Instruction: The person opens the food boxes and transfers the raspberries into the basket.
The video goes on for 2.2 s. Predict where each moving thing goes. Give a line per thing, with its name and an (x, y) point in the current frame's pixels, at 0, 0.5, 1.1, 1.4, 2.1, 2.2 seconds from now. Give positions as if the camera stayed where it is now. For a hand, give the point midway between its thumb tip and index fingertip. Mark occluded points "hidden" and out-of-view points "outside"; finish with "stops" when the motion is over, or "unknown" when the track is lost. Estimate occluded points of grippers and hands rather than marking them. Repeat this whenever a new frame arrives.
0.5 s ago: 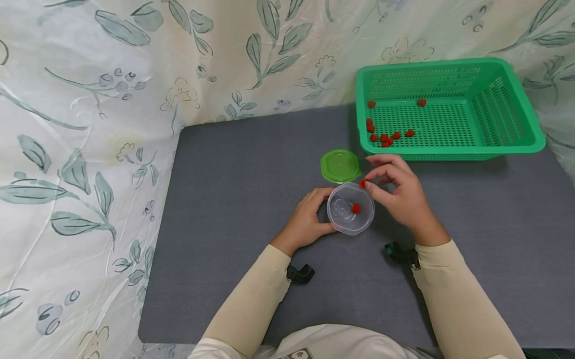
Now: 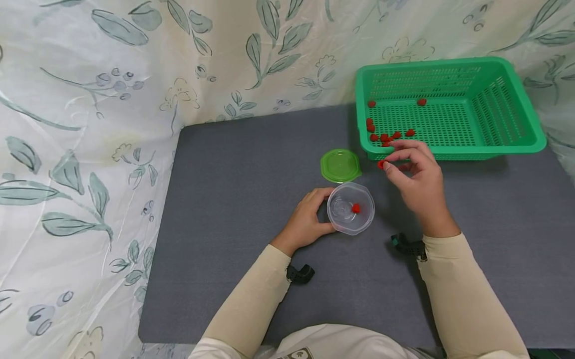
red raspberry: (382, 165) (388, 204) hidden hidden hidden hidden
right hand: (391, 164) (397, 156) (373, 179) (362, 192) (354, 209) (354, 209)

